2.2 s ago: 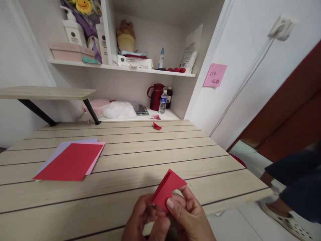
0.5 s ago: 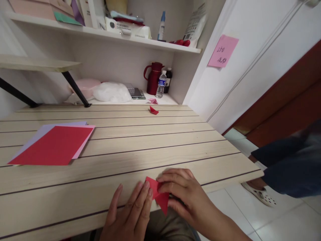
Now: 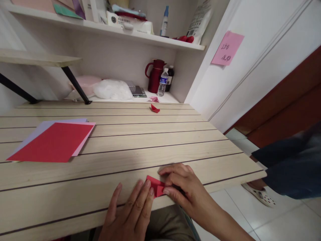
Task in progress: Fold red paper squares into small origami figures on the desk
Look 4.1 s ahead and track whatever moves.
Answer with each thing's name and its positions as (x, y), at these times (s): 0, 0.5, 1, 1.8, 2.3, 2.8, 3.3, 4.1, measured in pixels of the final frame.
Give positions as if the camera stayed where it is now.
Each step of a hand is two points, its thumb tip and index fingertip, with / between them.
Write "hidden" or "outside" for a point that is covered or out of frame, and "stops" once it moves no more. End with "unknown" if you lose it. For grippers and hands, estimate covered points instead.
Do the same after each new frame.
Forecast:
folded red origami paper: (157, 187) (155, 187) (154, 187) (156, 186) (154, 186) (155, 185) (157, 185) (151, 191)
left hand: (146, 214)/(155, 196) (143, 212)/(152, 200) (142, 209)/(152, 196) (142, 209)/(158, 193) (137, 212)/(157, 192) (142, 212)/(158, 192) (138, 205)/(153, 181) (127, 211)/(146, 187)
right hand: (165, 188)/(166, 192) (161, 182)/(165, 186) (157, 183)/(164, 186) (182, 184)/(171, 173) (175, 202)/(165, 184) (162, 216)/(154, 195) (169, 207)/(153, 195) (167, 207)/(153, 193)

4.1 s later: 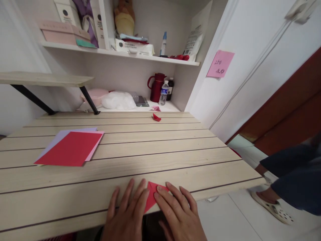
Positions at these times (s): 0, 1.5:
left hand: (132, 212)/(149, 190) (147, 188)/(150, 197)
right hand: (167, 209)/(155, 195) (171, 192)/(157, 183)

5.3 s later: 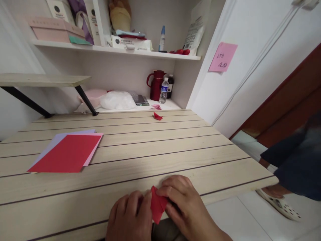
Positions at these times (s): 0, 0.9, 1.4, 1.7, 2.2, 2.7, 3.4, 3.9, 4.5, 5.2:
folded red origami paper: (157, 204) (154, 202) (155, 194) (154, 194) (150, 194) (153, 194) stops
left hand: (139, 207)/(150, 191) (141, 214)/(149, 197) (141, 199)/(154, 190) (135, 209)/(151, 192) (131, 210)/(140, 193) (145, 210)/(155, 192) (138, 213)/(156, 195) unknown
right hand: (167, 201)/(157, 196) (161, 195)/(152, 194) (161, 188)/(151, 186) (165, 196)/(152, 185) (164, 195)/(153, 189) (165, 195)/(154, 190) (167, 196)/(154, 193) (157, 204)/(149, 180) outside/(155, 199) outside/(151, 209)

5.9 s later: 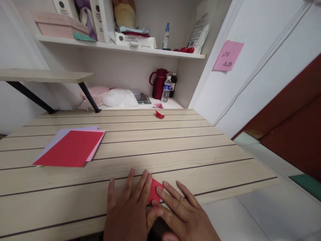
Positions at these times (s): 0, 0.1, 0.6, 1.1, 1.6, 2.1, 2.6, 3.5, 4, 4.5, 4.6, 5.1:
folded red origami paper: (154, 191) (153, 191) (152, 199) (153, 205) (152, 208) (152, 206) (152, 205) (152, 205) stops
left hand: (154, 206)/(152, 180) (153, 204)/(152, 178) (145, 213)/(151, 191) (145, 215)/(151, 193) (147, 218)/(152, 194) (141, 212)/(151, 193) (146, 215)/(149, 192) (143, 210)/(150, 193) (139, 212)/(148, 203) (135, 206)/(148, 198) (138, 208)/(148, 198) (140, 207)/(147, 196)
right hand: (160, 240)/(154, 205) (160, 236)/(153, 206) (169, 222)/(157, 198) (167, 208)/(156, 190) (162, 210)/(153, 195) (160, 211)/(154, 201) (158, 221)/(153, 200) (160, 204)/(154, 199) (160, 205)/(157, 204) (156, 227)/(147, 200) (155, 224)/(147, 198) (155, 218)/(151, 196)

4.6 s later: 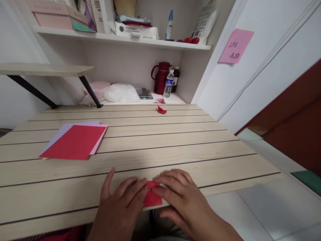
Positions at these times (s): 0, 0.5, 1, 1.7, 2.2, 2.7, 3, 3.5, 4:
folded red origami paper: (153, 194) (153, 194) (154, 189) (154, 188) (156, 188) stops
left hand: (141, 199)/(150, 190) (143, 198)/(150, 188) (154, 204)/(152, 192) (149, 195)/(154, 189) (150, 194)/(144, 184) (147, 193)/(153, 190) (150, 195)/(155, 190) (150, 196)/(156, 191) (151, 196)/(151, 187)
right hand: (157, 214)/(150, 190) (158, 208)/(153, 188) (164, 195)/(153, 183) (163, 188)/(154, 184) (164, 186)/(157, 184) (166, 192)/(158, 189) (173, 187)/(166, 187) (168, 190)/(160, 185) (169, 190)/(163, 191)

